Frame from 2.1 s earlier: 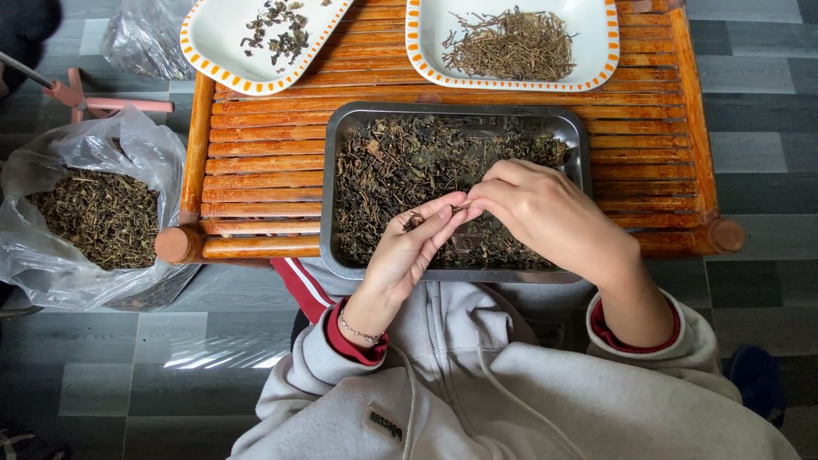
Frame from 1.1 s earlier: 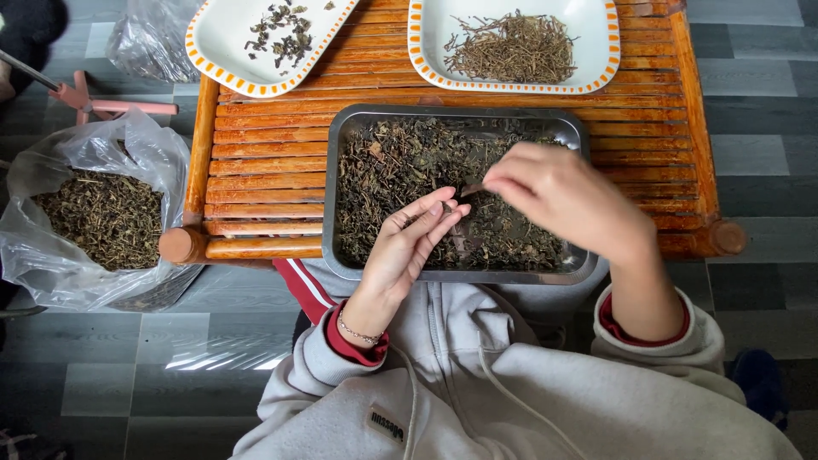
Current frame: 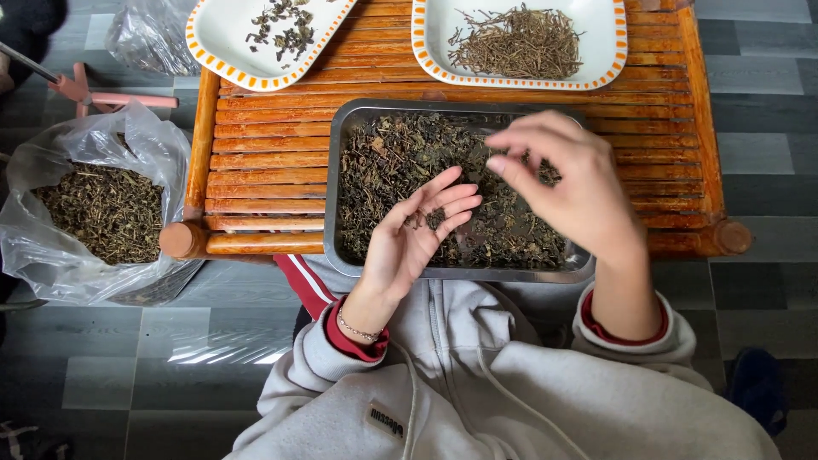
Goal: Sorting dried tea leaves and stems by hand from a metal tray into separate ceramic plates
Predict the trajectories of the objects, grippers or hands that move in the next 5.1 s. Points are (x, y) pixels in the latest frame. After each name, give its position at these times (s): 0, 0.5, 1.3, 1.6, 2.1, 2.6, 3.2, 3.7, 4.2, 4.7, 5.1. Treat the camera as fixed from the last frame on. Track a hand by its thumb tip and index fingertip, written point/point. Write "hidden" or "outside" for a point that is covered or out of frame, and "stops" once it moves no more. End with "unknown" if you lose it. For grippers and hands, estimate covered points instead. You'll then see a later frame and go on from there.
left hand: (420, 192)/(460, 172) (418, 196)/(455, 176) (428, 200)/(451, 183) (430, 204)/(449, 193) (431, 202)/(449, 199) (431, 202)/(447, 197) (436, 205)/(451, 197) (434, 204)/(447, 197) (436, 205)/(446, 200) (437, 207)/(448, 203) (427, 204)/(442, 197)
right hand: (495, 165)/(490, 141) (433, 223)/(430, 213) (460, 197)/(460, 194) (459, 202)/(460, 200) (458, 201)/(458, 199) (457, 201)/(450, 196) (457, 202)/(449, 201) (452, 201)/(442, 205) (451, 199)/(454, 217) (441, 210)/(454, 219) (516, 87)/(507, 90)

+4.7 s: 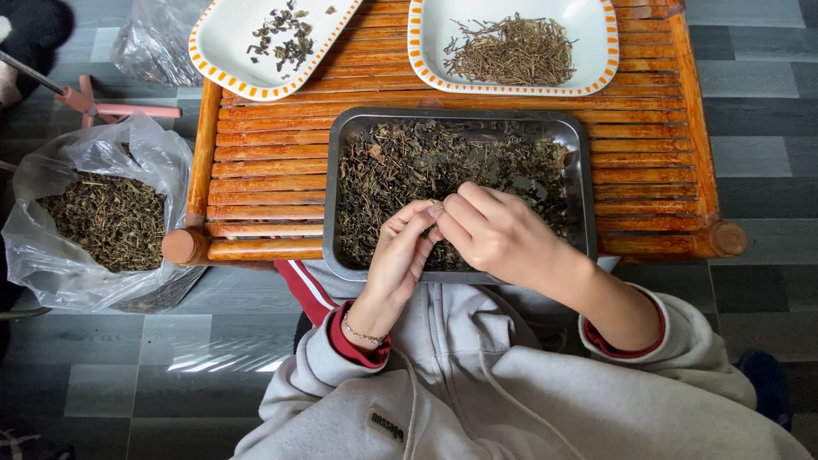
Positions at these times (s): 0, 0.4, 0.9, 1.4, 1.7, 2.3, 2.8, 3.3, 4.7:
left hand: (435, 209)/(446, 205) (425, 206)/(439, 199) (422, 203)/(445, 189) (405, 200)/(441, 184) (405, 194)/(444, 168) (407, 193)/(444, 162) (406, 195)/(444, 164) (424, 200)/(444, 178) (435, 204)/(448, 198)
right hand: (437, 211)/(450, 220) (509, 91)/(501, 94) (534, 84)/(527, 56) (503, 173)/(500, 153) (486, 198)/(482, 180) (447, 226)/(436, 218) (420, 235)/(422, 225) (436, 224)/(435, 216) (453, 205)/(453, 202)

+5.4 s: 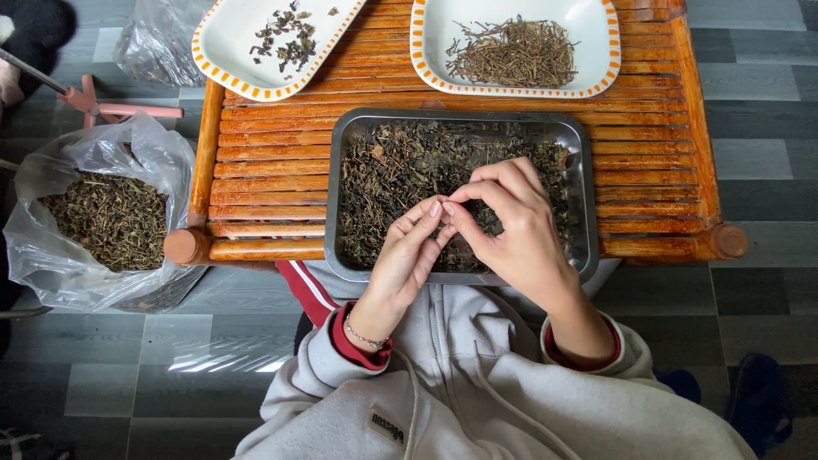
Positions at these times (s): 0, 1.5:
right hand: (454, 204)/(454, 201) (566, 33)/(565, 26)

